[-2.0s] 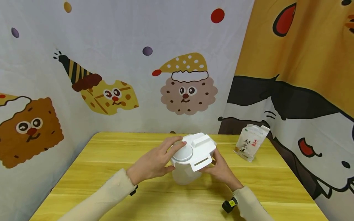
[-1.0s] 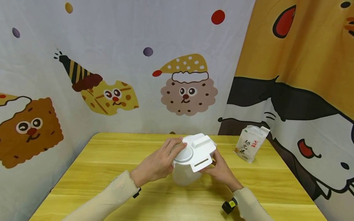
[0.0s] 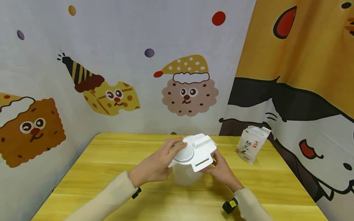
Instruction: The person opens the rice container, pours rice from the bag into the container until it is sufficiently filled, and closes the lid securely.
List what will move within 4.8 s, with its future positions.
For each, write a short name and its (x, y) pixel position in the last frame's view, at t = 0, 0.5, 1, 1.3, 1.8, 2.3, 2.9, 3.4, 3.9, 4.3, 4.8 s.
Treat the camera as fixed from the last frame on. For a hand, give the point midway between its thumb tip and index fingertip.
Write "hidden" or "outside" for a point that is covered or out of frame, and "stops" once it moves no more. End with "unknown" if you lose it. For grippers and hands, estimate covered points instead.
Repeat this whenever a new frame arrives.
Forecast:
left hand: (179, 156) (184, 157) (177, 155) (176, 157) (181, 162) stops
right hand: (203, 157) (203, 156) (203, 156) (203, 157) (203, 157) (209, 155) (217, 149) (212, 141) (201, 140) (197, 144) (197, 144)

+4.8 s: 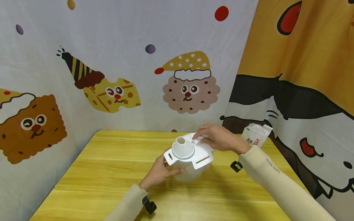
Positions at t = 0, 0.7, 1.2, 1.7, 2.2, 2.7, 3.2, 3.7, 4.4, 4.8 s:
translucent plastic rice container: (190, 170) (191, 164) (191, 159) stops
white lid with spout: (194, 148) (201, 137) (219, 134) (234, 144) (243, 155) (241, 166) (236, 174) (237, 176) stops
right hand: (197, 142) (210, 132) (228, 131) (244, 144) (253, 155) (250, 166) (244, 173) (243, 176) (250, 156) (266, 141)

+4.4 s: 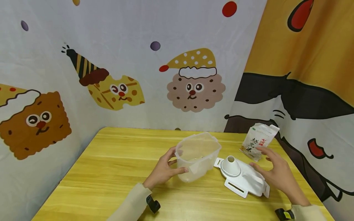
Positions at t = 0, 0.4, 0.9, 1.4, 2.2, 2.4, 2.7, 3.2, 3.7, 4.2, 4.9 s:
left hand: (186, 159) (186, 159) (186, 159) (186, 159) (186, 159) (186, 159) (186, 159) (185, 159) (185, 159) (186, 159) (180, 148)
right hand: (255, 157) (273, 141) (272, 136) (262, 140) (259, 142) stops

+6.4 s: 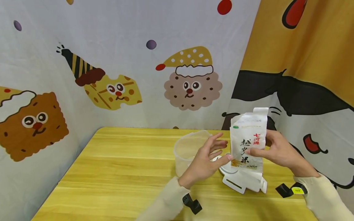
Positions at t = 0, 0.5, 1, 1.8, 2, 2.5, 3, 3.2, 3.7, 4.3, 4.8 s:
white printed rice bag: (248, 141) (243, 142) (239, 143) (236, 144) (234, 144) (235, 144) (233, 143) stops
left hand: (229, 144) (235, 152) (237, 154) (236, 153) (235, 153) (237, 152) (235, 151) (235, 151) (237, 153) (236, 152) (235, 151)
right hand: (249, 145) (245, 146) (240, 147) (234, 143) (233, 142) (238, 138) (239, 142) (239, 143) (239, 144) (236, 144) (235, 142)

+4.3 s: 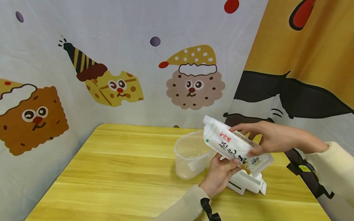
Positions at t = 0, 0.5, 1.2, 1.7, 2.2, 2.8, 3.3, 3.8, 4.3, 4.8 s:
left hand: (238, 153) (237, 151) (239, 151) (239, 151) (238, 150) (239, 149) (239, 148) stops
right hand: (239, 145) (238, 143) (238, 142) (238, 142) (238, 141) (238, 140) (238, 139) stops

